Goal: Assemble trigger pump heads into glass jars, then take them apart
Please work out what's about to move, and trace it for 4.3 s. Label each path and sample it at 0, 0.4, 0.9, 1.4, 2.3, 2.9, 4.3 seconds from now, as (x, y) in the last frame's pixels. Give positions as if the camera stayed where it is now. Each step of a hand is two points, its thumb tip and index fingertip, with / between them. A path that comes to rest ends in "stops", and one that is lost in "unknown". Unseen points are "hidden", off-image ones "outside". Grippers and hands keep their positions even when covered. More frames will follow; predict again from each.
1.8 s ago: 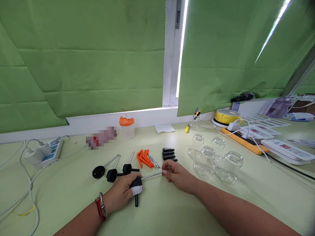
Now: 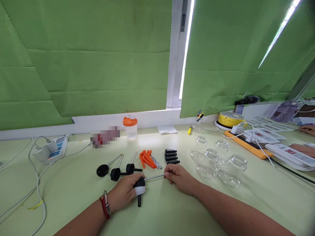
black pump head with metal rod: (141, 182) (140, 184) (86, 158) (96, 166) (92, 167) stops
black plastic nozzle piece: (173, 162) (173, 162) (173, 162) (172, 163) (159, 183) (143, 182) (144, 184)
left hand: (145, 187)/(147, 182) (141, 190)/(147, 179) (91, 158)/(89, 159) (97, 164)/(98, 166) (150, 195)/(156, 178) (149, 184)/(149, 184) (151, 188)/(151, 187)
right hand: (165, 175)/(168, 178) (165, 173)/(167, 177) (164, 178)/(165, 180) (177, 163)/(172, 163) (164, 186)/(160, 183) (175, 161)/(168, 160) (170, 174)/(163, 173)

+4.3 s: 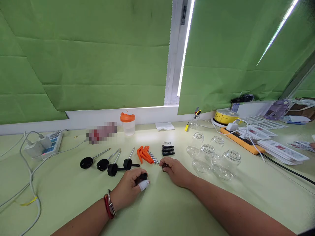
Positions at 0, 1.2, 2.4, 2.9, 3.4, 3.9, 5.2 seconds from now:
black plastic nozzle piece: (142, 178) (145, 178) (145, 178) (146, 179) (148, 181) (149, 180) (152, 176)
left hand: (148, 181)/(148, 181) (150, 185)/(148, 186) (151, 184)/(147, 186) (151, 184)/(148, 186) (152, 186)/(153, 186) (152, 185)/(152, 186) (153, 184)/(152, 180)
right hand: (167, 168)/(161, 168) (168, 169)/(162, 168) (166, 171)/(162, 172) (161, 169)/(158, 173) (155, 178)/(149, 180) (164, 173)/(160, 166) (155, 180)/(152, 175)

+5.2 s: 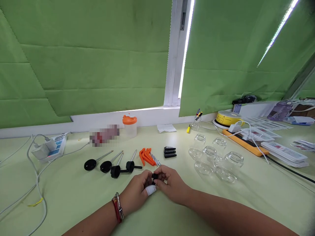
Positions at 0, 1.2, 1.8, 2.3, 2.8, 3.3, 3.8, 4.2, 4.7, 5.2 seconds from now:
black plastic nozzle piece: (154, 178) (132, 186) (132, 186) (132, 186) (132, 186) hidden hidden hidden hidden hidden
black plastic nozzle piece: (170, 155) (170, 155) (168, 155) (169, 166) (160, 193) (152, 188) (150, 185) (149, 183) (151, 185) (155, 187)
small metal spring: hidden hidden hidden (173, 158) (173, 158) (175, 167) (161, 174) (161, 170) (169, 173) hidden
left hand: (155, 186)/(155, 182) (155, 211)/(161, 209) (154, 208)/(159, 206) (155, 209)/(159, 206) (151, 198)/(163, 187) (154, 192)/(157, 190) (154, 189)/(153, 192) (153, 187)/(151, 191) (153, 189)/(154, 190) (156, 194)/(155, 194)
right hand: (157, 182)/(154, 177) (162, 145)/(159, 147) (169, 154)/(167, 154) (171, 168)/(168, 168) (159, 198)/(157, 198) (177, 167)/(169, 166) (162, 174)/(154, 173) (163, 173)/(157, 173) (170, 172)/(165, 171) (177, 198)/(173, 203)

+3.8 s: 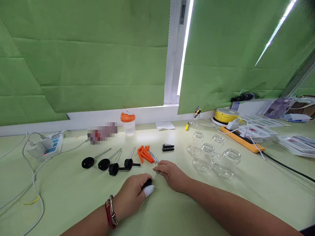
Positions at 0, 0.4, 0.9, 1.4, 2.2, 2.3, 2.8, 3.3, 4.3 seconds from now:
small metal spring: (159, 172) (159, 167) (167, 170) hidden hidden hidden hidden hidden (151, 174)
right hand: (159, 171)/(152, 171) (161, 170)/(155, 170) (168, 169)/(163, 168) (175, 194)/(171, 199) (162, 173)/(159, 180) (159, 174)/(156, 180) (156, 176)/(152, 181) (156, 177)/(151, 180) (153, 175)/(153, 173)

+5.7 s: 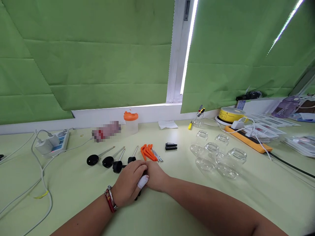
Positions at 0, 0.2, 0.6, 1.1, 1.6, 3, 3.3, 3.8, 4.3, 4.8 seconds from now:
black plastic nozzle piece: (171, 148) (171, 148) (170, 148) (169, 148) (174, 165) (148, 182) stops
small metal spring: hidden hidden hidden hidden hidden hidden (170, 150) (164, 169) (160, 169) (168, 167)
left hand: (145, 177)/(150, 173) (145, 176)/(150, 172) (147, 184)/(149, 186) (141, 187)/(145, 190) (144, 185)/(149, 185) (154, 185)/(154, 183) (153, 186)/(154, 183) (153, 186)/(153, 187) stops

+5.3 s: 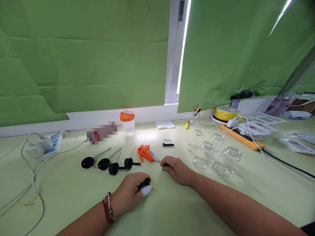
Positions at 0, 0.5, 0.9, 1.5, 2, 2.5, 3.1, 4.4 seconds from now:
small metal spring: (165, 167) (165, 166) (166, 166) (170, 163) hidden hidden hidden hidden
left hand: (150, 187)/(149, 189) (150, 186)/(148, 189) (151, 186)/(149, 188) (151, 186)/(148, 189) (150, 186)/(148, 189) (150, 187)/(151, 186) (148, 188)/(149, 188) (152, 187)/(155, 184)
right hand: (167, 167)/(161, 168) (167, 167)/(161, 167) (167, 166)/(161, 164) (169, 165)/(165, 164) (165, 169)/(163, 173) (155, 179)/(150, 181) (155, 178)/(150, 181) (156, 180)/(148, 179)

